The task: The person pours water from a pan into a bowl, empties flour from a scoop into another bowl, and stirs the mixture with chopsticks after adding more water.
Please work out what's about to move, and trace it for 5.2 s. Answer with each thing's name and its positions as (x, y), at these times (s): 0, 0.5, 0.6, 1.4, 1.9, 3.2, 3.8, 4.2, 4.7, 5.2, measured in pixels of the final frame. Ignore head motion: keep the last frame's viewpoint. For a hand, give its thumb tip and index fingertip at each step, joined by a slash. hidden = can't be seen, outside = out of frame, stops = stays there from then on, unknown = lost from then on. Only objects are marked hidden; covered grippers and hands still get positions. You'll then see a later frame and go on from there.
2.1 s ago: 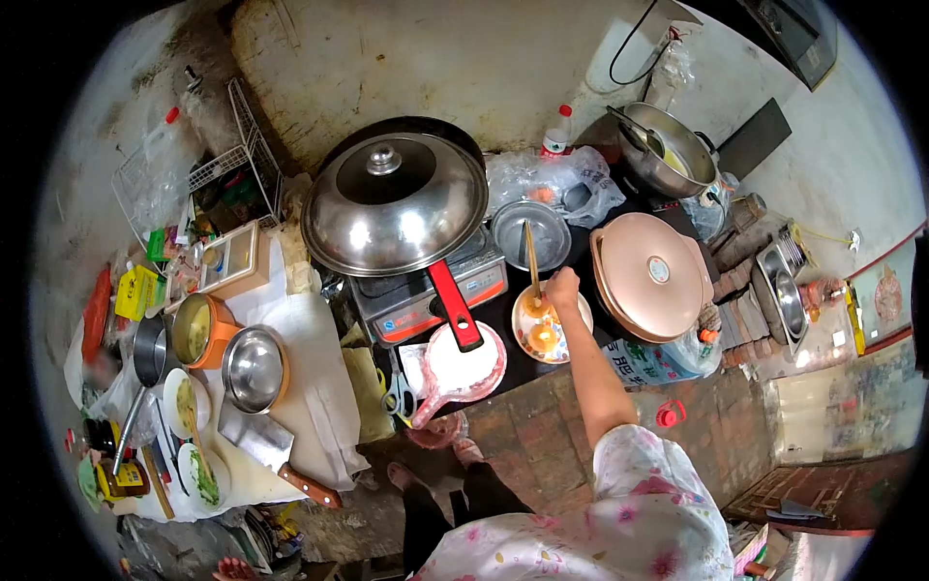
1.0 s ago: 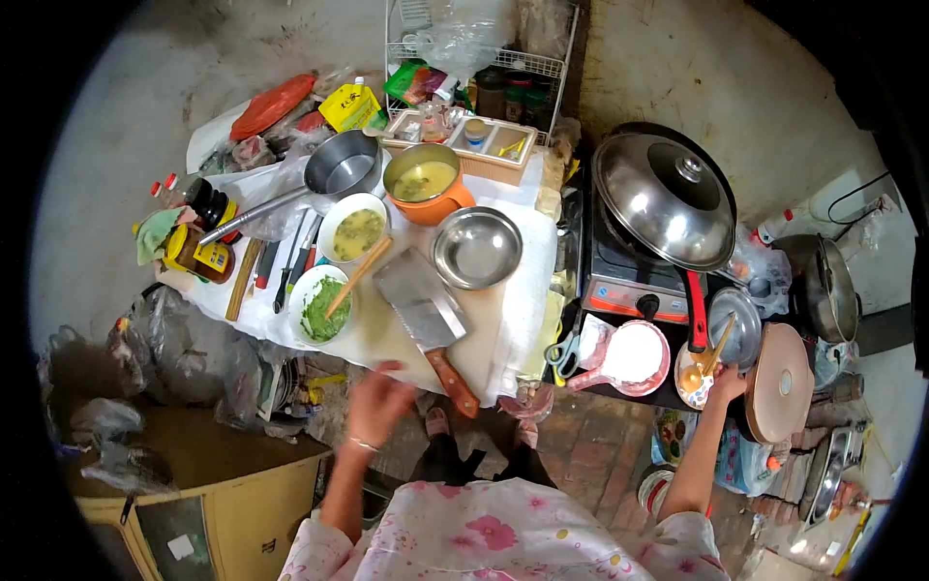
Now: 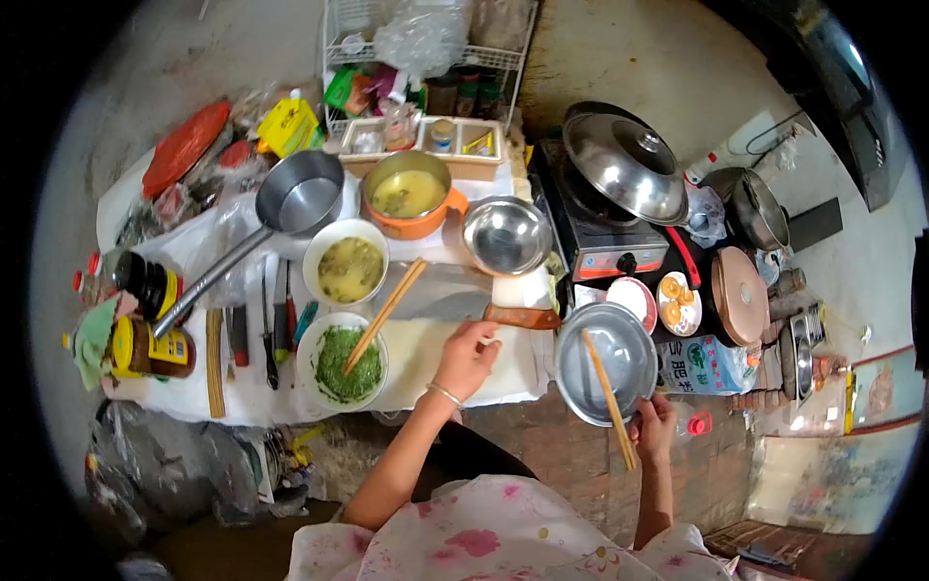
large metal mixing bowl: (605, 363) (574, 382) (561, 390) (506, 340) (500, 335) stops
pair of wooden chopsticks: (608, 398) (587, 412) (578, 418) (514, 374) (507, 371) (507, 371) (507, 371) (507, 371) (510, 381) (551, 394)
cleaver with wooden handle: (456, 301) (555, 280) stops
small steel bowl with orange outside: (507, 237) (515, 233) (528, 230) (174, 210) (191, 225) stops
long-handled steel saucepan: (300, 193) (300, 193) (300, 193) (300, 193) (300, 193) (249, 161) (326, 194) (443, 223) (490, 239) (494, 234)
left hand: (502, 348)/(501, 326) (494, 255)/(482, 258) (503, 252)/(490, 255) (162, 254)/(175, 255) (192, 227)/(199, 228) (176, 275)/(166, 274) (181, 319)/(172, 314) (254, 312)/(232, 296) (308, 290)/(284, 264) (324, 266)/(305, 237)
right hand: (641, 397)/(636, 402) (624, 400)/(616, 397) (613, 403)/(605, 401) (553, 373)/(548, 376) (574, 378)/(564, 388) (595, 388)/(581, 404) (588, 397)/(578, 402) (533, 423)/(560, 390) (509, 414)/(523, 399) (570, 415)/(569, 405)

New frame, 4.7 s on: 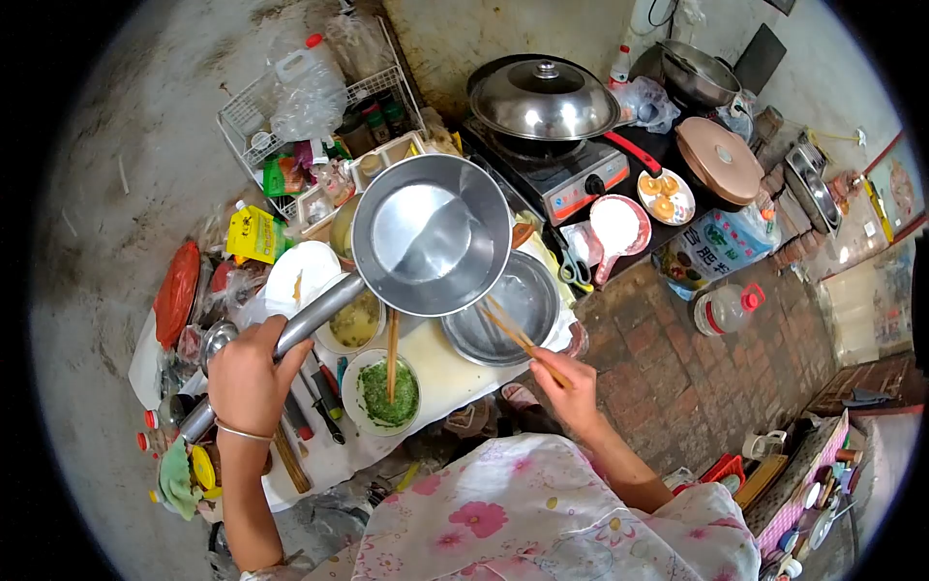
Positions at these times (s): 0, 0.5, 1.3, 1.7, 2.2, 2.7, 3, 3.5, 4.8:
pair of wooden chopsticks: (523, 341) (562, 336) (564, 337) (564, 338) (564, 338) (566, 337) (561, 332) (536, 327) (529, 321)
long-handled steel saucepan: (431, 235) (435, 230) (432, 223) (432, 216) (432, 208) (436, 206) (423, 202) (248, 250) (190, 274)
left hand: (304, 346)/(280, 337) (309, 324)/(285, 311) (308, 312)/(286, 287) (301, 305)/(280, 284) (294, 300)/(273, 273) (294, 301)/(273, 270) (287, 317)/(268, 305) (206, 383)/(199, 387) (180, 406)/(179, 417)
right hand: (530, 371)/(535, 352) (582, 347)/(579, 339) (583, 347)/(580, 341) (583, 348)/(581, 342) (583, 348)/(582, 342) (584, 347)/(582, 341) (588, 339)/(584, 335) (570, 319)/(564, 325) (275, 339)/(275, 332)

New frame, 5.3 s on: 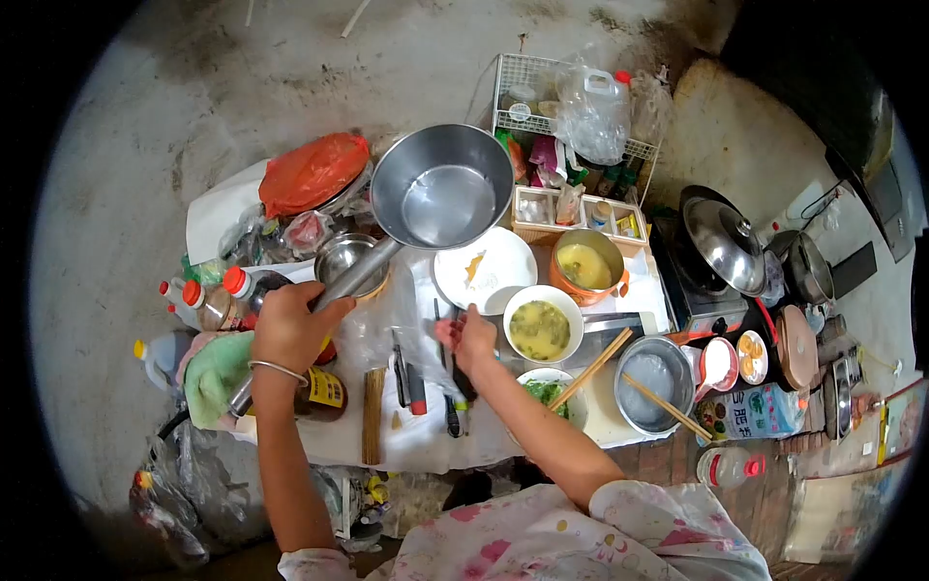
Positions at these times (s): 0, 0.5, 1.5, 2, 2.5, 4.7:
long-handled steel saucepan: (441, 189) (424, 170) (480, 269) (493, 260) stops
white plate with a food scrap: (485, 270) (462, 263) (785, 386) (768, 466) (773, 449) hidden
left hand: (349, 305)/(320, 313) (324, 296)/(304, 300) (404, 330)/(378, 323) (410, 313)/(395, 298) (389, 312)/(374, 291) unknown
right hand: (471, 305)/(456, 312) (460, 300)/(450, 299) (790, 440)/(781, 441) (754, 508)/(744, 505) (756, 483)/(747, 480) unknown

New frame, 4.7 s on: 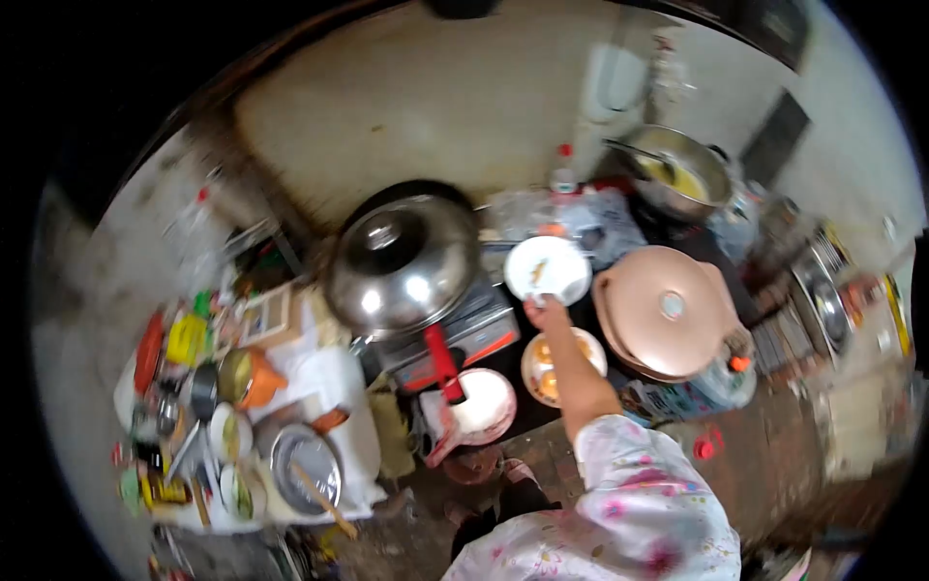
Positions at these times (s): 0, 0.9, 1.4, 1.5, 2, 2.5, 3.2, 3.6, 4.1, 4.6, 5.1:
pair of wooden chopsticks: (324, 501) (324, 501) (324, 501) (324, 501) (295, 492) (230, 434) (225, 376) (216, 368) (218, 368) (225, 367) (227, 372)

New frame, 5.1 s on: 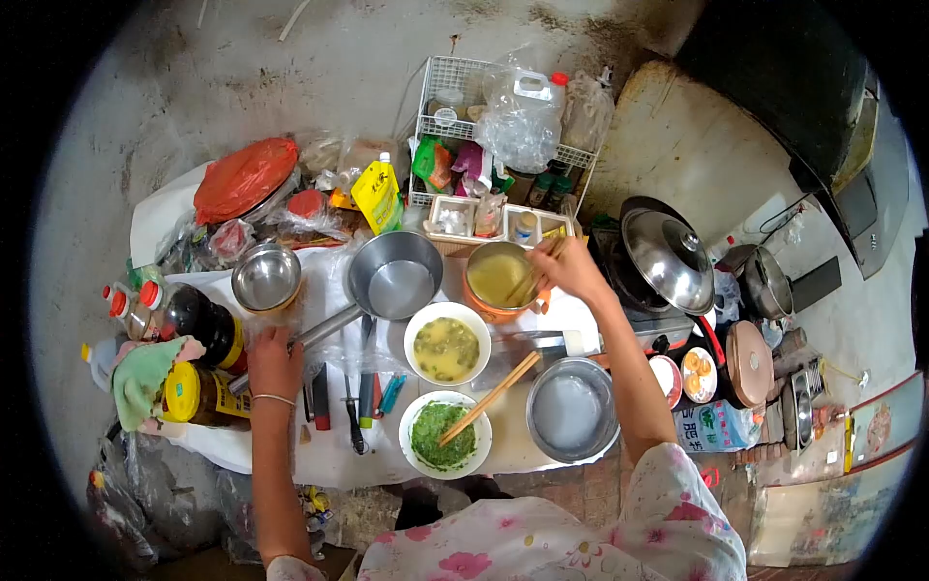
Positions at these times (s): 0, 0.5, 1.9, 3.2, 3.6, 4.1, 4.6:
pair of wooden chopsticks: (536, 270) (536, 273) (533, 275) (658, 415) (663, 433) (683, 431) (714, 409)
left hand: (296, 347)/(287, 333) (308, 355)/(292, 346) (310, 361)/(296, 340) (515, 456)/(514, 447) (619, 510)/(621, 505) (652, 422)/(650, 399) (663, 439)/(652, 432)
right hand: (525, 255)/(529, 261) (522, 260)/(528, 267) (537, 262)/(533, 269) (685, 407)/(672, 412) (686, 428)/(672, 428) (706, 422)/(692, 423) (744, 410)/(738, 409)

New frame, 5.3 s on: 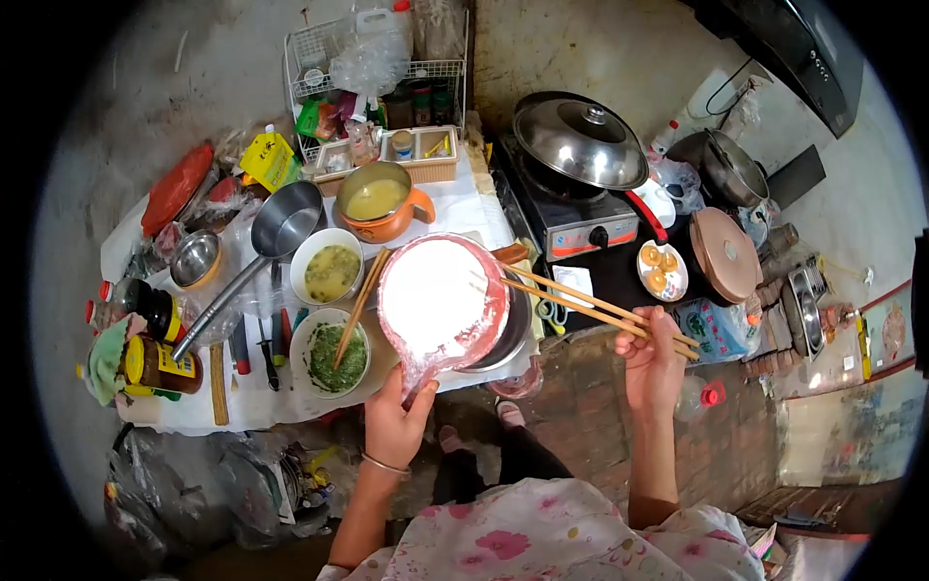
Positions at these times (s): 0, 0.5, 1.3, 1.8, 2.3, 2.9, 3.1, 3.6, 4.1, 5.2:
pair of wooden chopsticks: (598, 309) (584, 303) (574, 307) (568, 312) (575, 315) (574, 316) (575, 315) (579, 318) (607, 324) (602, 316)
pink plastic flour scoop: (441, 301) (428, 284) (433, 280) (427, 275) (430, 271) (435, 279) (417, 268) (472, 254) (505, 232) (609, 259)
left hand: (436, 388)/(419, 366) (414, 368)/(389, 343) (409, 355)/(385, 329) (405, 352)/(382, 324) (410, 350)/(390, 321) (404, 350)/(383, 320) (403, 348)/(379, 322) (445, 339)/(445, 352) (483, 319)/(482, 321) (603, 360)/(583, 332)
right hand: (667, 311)/(645, 311) (629, 297)/(612, 299) (604, 297)/(590, 302) (597, 301)/(584, 305) (599, 303)/(585, 307) (599, 305)/(587, 309) (600, 305)/(588, 309) (614, 306)/(598, 313) (648, 321)/(635, 323) (644, 308)/(634, 307)

